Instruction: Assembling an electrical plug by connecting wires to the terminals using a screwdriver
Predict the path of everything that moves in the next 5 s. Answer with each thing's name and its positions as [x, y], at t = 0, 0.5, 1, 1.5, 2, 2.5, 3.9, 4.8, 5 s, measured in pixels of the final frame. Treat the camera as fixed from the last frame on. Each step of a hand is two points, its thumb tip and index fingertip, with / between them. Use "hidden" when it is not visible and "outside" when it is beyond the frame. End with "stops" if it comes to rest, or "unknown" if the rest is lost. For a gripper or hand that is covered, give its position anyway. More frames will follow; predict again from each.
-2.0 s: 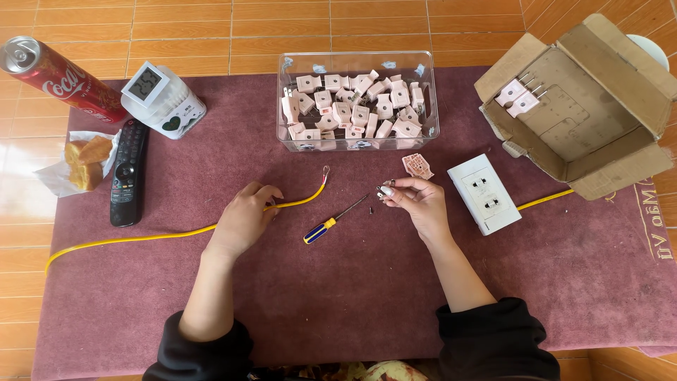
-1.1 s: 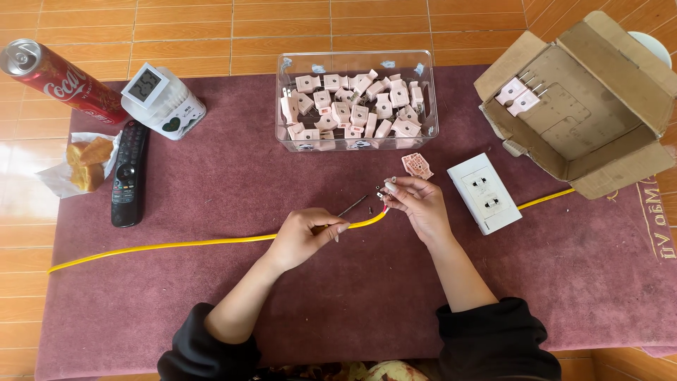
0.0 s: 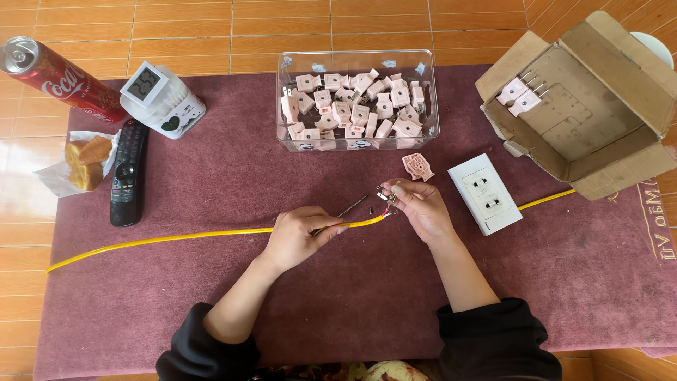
yellow electrical cable: [217, 233] [217, 234] [217, 233] [217, 240] [217, 252] [217, 247] stops
yellow and blue screwdriver: [335, 219] [335, 219] [335, 219] [335, 219] [330, 223] [315, 201] [325, 212] stops
metal plug prong: [385, 197] [387, 205] [385, 210] [385, 203] [373, 206] [378, 200] stops
left hand: [340, 227]/[342, 226] [339, 229]/[341, 228] [339, 235]/[341, 234] [341, 238]/[342, 238] [326, 233]/[336, 208] [300, 188]/[308, 170] [321, 210]/[328, 202] [318, 210]/[322, 215] [319, 211]/[322, 215]
right hand: [397, 189]/[393, 186] [391, 201]/[389, 200] [385, 207]/[385, 207] [387, 201]/[385, 197] [374, 205]/[373, 200] [382, 192]/[380, 188] stops

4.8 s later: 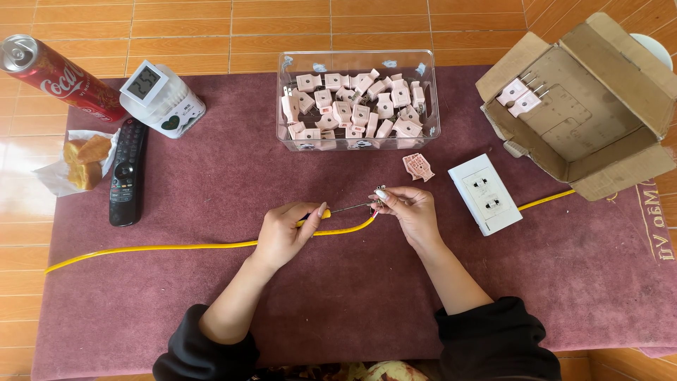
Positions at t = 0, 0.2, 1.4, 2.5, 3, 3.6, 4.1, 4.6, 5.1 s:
yellow and blue screwdriver: [325, 214] [326, 215] [324, 212] [329, 218] [330, 219] [330, 220] [331, 220] [333, 224] [335, 230]
metal plug prong: [379, 200] [379, 200] [378, 200] [369, 167] [370, 169] [371, 169] [376, 174] [378, 181] [376, 186]
metal plug prong: hidden hidden hidden hidden [383, 207] [385, 191] [393, 185] [386, 190] [382, 191]
left hand: [319, 210]/[322, 215] [319, 211]/[323, 215] [314, 203]/[321, 184] [328, 221]/[334, 212] [328, 221]/[334, 213] [328, 222]/[334, 215] [331, 223]/[332, 218] [333, 226]/[332, 224] [335, 233]/[332, 230]
right hand: [383, 193]/[381, 188] [384, 193]/[382, 188] [382, 193]/[381, 188] [382, 194]/[391, 175] [381, 212]/[378, 195] [390, 192]/[388, 186] [398, 183]/[397, 180] [392, 187]/[391, 184] [384, 191]/[386, 188]

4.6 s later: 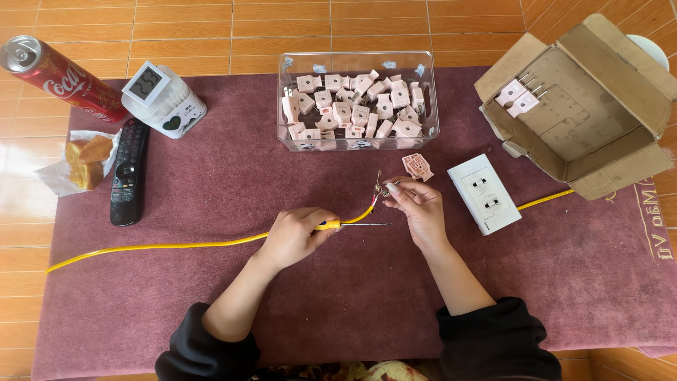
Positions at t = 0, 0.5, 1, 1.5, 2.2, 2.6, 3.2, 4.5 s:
yellow and blue screwdriver: [333, 224] [335, 230] [333, 226] [333, 226] [328, 216] [318, 211] [320, 215] [321, 208]
metal plug prong: [379, 181] [377, 186] stops
metal plug prong: [386, 190] [382, 192] [382, 191] [381, 193] [380, 198] [374, 202] stops
left hand: [333, 226]/[333, 224] [336, 233]/[333, 230] [339, 234]/[337, 233] [338, 234]/[336, 234] [335, 224]/[338, 208] [320, 212]/[326, 205] [319, 213]/[324, 212] [325, 214]/[327, 187]
right hand: [392, 187]/[392, 185] [384, 192]/[386, 189] [383, 192]/[386, 189] [387, 192]/[386, 188] [387, 195]/[387, 191] [381, 200]/[381, 194] stops

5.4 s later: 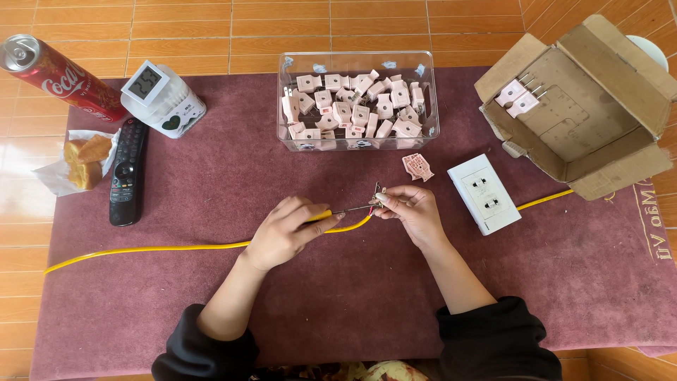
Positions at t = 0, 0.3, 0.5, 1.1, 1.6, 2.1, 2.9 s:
yellow electrical cable: [217, 247] [217, 247] [217, 245] [218, 245] [216, 251] [217, 263] [217, 262]
yellow and blue screwdriver: [325, 214] [314, 196] [293, 184] stops
metal plug prong: [377, 190] [376, 189] [374, 185] [363, 172] [345, 159] [361, 165] [368, 177]
metal plug prong: [377, 201] [376, 198] [376, 195] [366, 173] [349, 161] [366, 167] [374, 182]
pink plug casing half: [419, 167] [419, 167] [419, 167] [420, 167] [421, 177] [367, 179] [371, 183]
left hand: [326, 222]/[338, 220] [321, 196]/[318, 185] [310, 197]/[307, 181] [338, 220]/[339, 217] [332, 218]/[340, 212] [333, 219]/[349, 208] [326, 224]/[343, 206]
right hand: [383, 197]/[382, 192] [384, 195]/[383, 191] [384, 192]/[384, 187] [411, 171]/[420, 151] [406, 181]/[419, 160] [360, 189]/[360, 169] [365, 198]/[359, 169]

